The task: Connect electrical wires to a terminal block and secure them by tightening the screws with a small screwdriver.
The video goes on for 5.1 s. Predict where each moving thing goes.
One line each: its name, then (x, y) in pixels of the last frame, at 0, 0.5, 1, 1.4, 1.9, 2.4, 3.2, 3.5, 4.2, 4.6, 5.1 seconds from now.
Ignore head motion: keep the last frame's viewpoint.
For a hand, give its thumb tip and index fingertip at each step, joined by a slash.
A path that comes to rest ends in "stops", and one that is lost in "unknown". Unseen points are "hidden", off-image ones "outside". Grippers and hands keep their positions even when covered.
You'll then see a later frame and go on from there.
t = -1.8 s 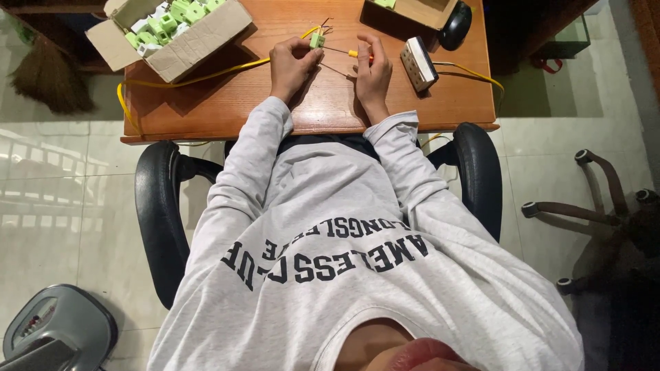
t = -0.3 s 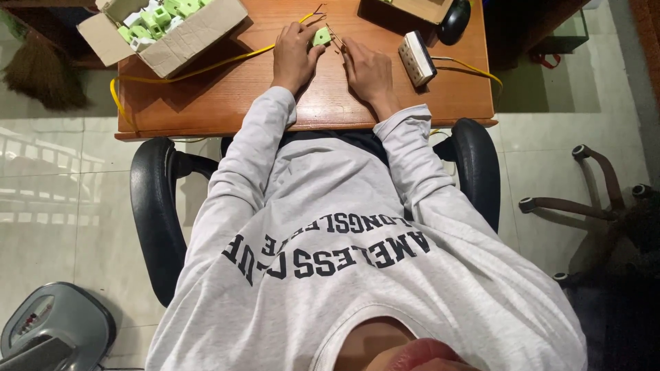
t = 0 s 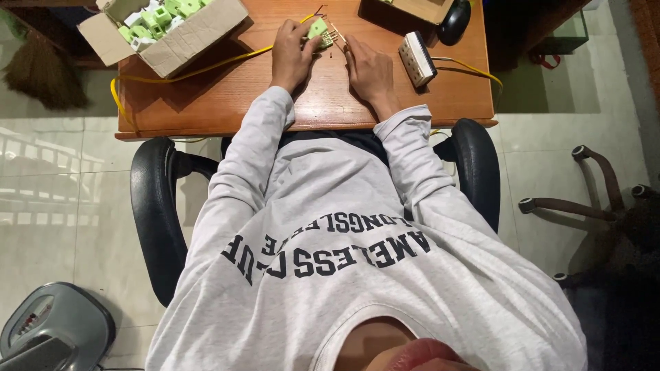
small yellow and red screwdriver: (344, 41) (345, 46) (343, 48) (339, 52) (338, 54) (339, 50) (349, 45) (348, 48) stops
green plastic plug cover: (317, 28) (311, 55) hidden hidden hidden hidden (309, 61) stops
left hand: (320, 36)/(314, 16) (317, 58)/(306, 42) (329, 43)/(327, 32) (333, 42)/(330, 40) (329, 41)/(326, 39) (328, 43)/(327, 38) (312, 30)/(320, 26) (315, 35)/(320, 28) (321, 40)/(320, 33) stops
right hand: (346, 48)/(346, 34) (349, 58)/(347, 44) (346, 53)/(345, 47) (342, 55)/(340, 49) (341, 57)/(340, 52) (341, 55)/(341, 43) (350, 46)/(351, 44) (348, 48)/(350, 47) stops

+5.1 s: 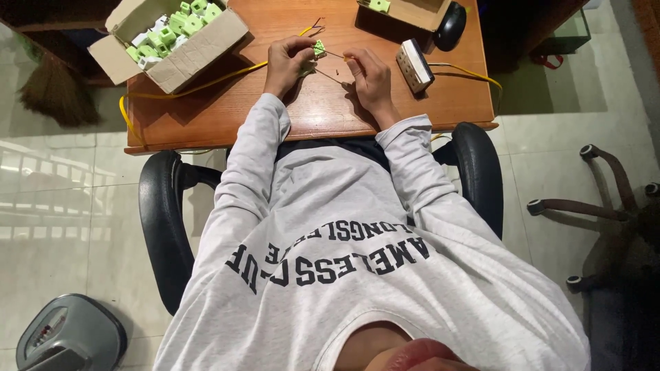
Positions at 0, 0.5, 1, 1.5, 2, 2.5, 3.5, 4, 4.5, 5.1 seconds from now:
small yellow and red screwdriver: (344, 59) (346, 62) (346, 62) (343, 67) (345, 62) (346, 66) (348, 66) (346, 67) (349, 67) (362, 56)
left hand: (315, 50)/(317, 43) (317, 51)/(318, 43) (317, 48)/(318, 42) (318, 53)/(318, 48) (316, 52)/(317, 48) (317, 61)/(318, 55) (316, 60)/(317, 54) (315, 60)/(315, 51) (317, 62)/(318, 55) (329, 60)/(321, 51)
right hand: (347, 58)/(344, 55) (351, 57)/(346, 54) (353, 54)/(350, 46) (347, 62)/(342, 53) (352, 67)/(345, 45) (356, 66)/(353, 43) (356, 57)/(351, 47) (351, 60)/(348, 51) (356, 58)/(355, 43) (372, 46)/(371, 35)

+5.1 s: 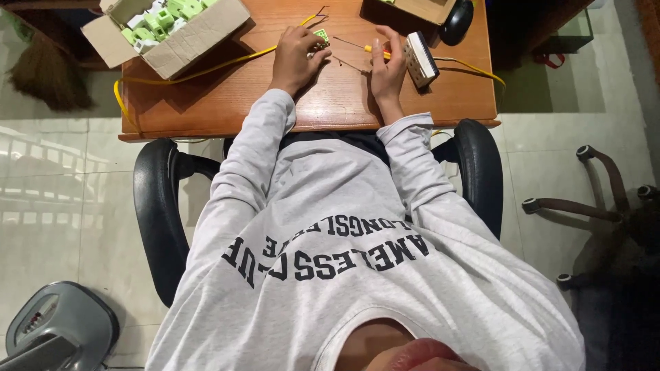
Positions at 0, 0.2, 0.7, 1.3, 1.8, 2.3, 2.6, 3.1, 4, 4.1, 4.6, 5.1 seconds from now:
left hand: (331, 51)/(324, 42) (332, 52)/(328, 46) (336, 57)/(329, 57) (331, 54)/(328, 52) (327, 47)/(324, 46) (319, 45)/(324, 38) (327, 48)/(322, 47) (320, 44)/(325, 36) (327, 57)/(325, 54) (327, 57)/(324, 54) (327, 53)/(326, 48) (324, 58)/(328, 45)
right hand: (376, 39)/(375, 27) (376, 40)/(375, 28) (376, 40)/(374, 30) (374, 41)/(374, 29) (368, 44)/(364, 36) (365, 44)/(360, 39) (363, 44)/(357, 41) (363, 43)/(357, 42) (366, 44)/(363, 35) (365, 45)/(365, 30) stops

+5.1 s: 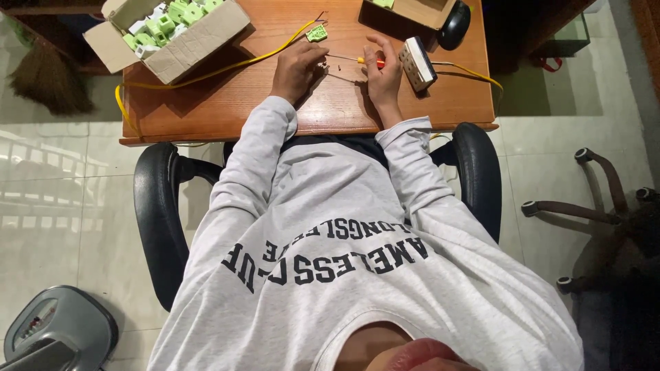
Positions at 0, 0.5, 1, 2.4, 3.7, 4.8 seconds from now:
small yellow and red screwdriver: (358, 60) (357, 56) (356, 57) (356, 59) (357, 59) (345, 53)
right hand: (366, 45)/(367, 37) (366, 47)/(367, 33) (364, 48)/(364, 35) (365, 49)/(360, 39) (366, 48)/(361, 40) (334, 62)/(338, 60)

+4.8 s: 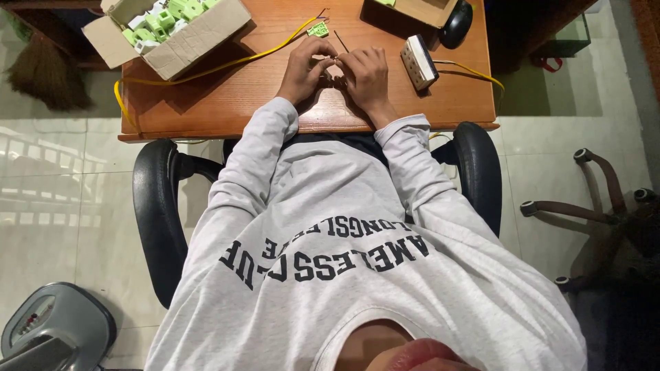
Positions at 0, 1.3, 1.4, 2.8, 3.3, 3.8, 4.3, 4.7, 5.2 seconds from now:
small yellow and red screwdriver: (346, 50) (348, 46) (349, 48) (343, 54) hidden hidden hidden (335, 39) (336, 40)
small brass terminal pin: (335, 61) (339, 39) (333, 34) (328, 43) (334, 43) (330, 45) (331, 47) hidden hidden
left hand: (336, 58)/(335, 55) (325, 37)/(330, 31) (331, 36)/(330, 34) (330, 47)/(330, 44) (327, 44)/(325, 40) (327, 46)/(327, 43) (331, 48)/(325, 47) stops
right hand: (335, 60)/(339, 58) (339, 41)/(341, 35) (333, 37)/(335, 28) (329, 42)/(328, 40) (345, 41)/(334, 36) (340, 44)/(334, 42) (326, 49)/(330, 38) (332, 44)/(331, 44) (329, 45)/(332, 47)

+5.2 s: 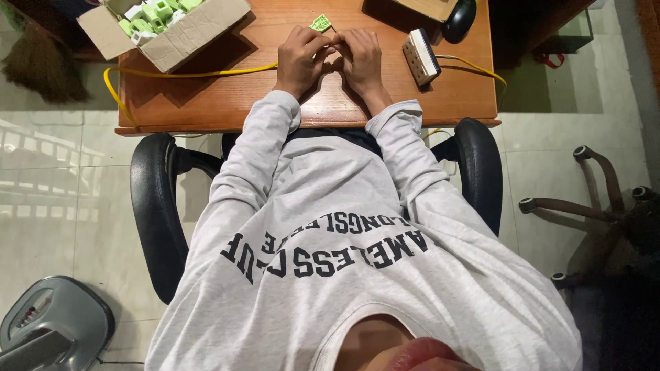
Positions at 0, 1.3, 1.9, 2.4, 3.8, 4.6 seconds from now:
small yellow and red screwdriver: (338, 35) (339, 36) (359, 39) (339, 26) (315, 40) (315, 40)
small brass terminal pin: hidden hidden (319, 34) (308, 47) stops
left hand: (336, 44)/(330, 41) (330, 47)/(331, 44) (323, 36)/(321, 31) (322, 37)/(322, 31) (323, 39)/(320, 37) (321, 38)/(320, 37)
right hand: (331, 40)/(334, 42) (334, 41)/(336, 33) (360, 44)/(360, 34) (349, 21)/(337, 14) (336, 27)/(324, 34) (337, 25)/(324, 32)

